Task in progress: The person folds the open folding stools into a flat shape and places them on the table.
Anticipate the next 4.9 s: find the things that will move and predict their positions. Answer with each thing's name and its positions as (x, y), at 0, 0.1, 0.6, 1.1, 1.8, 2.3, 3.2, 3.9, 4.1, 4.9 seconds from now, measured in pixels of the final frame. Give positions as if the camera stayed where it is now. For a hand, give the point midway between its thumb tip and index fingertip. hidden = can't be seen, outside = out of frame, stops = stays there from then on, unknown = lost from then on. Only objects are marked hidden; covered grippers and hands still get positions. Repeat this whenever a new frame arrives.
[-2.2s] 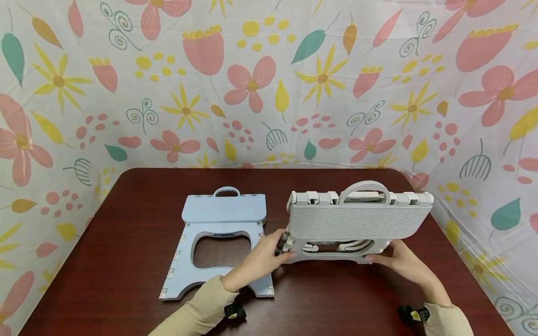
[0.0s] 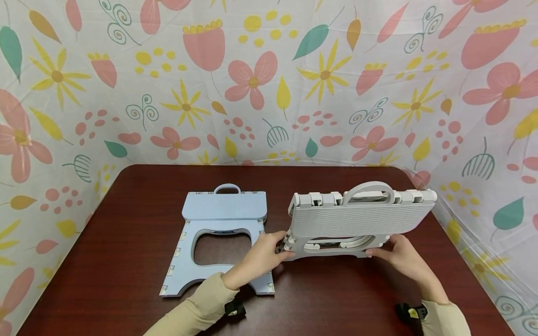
gray folding stool: (348, 230) (348, 230) (347, 228) (342, 219) (336, 213) (334, 212) (333, 211) (331, 212) stops

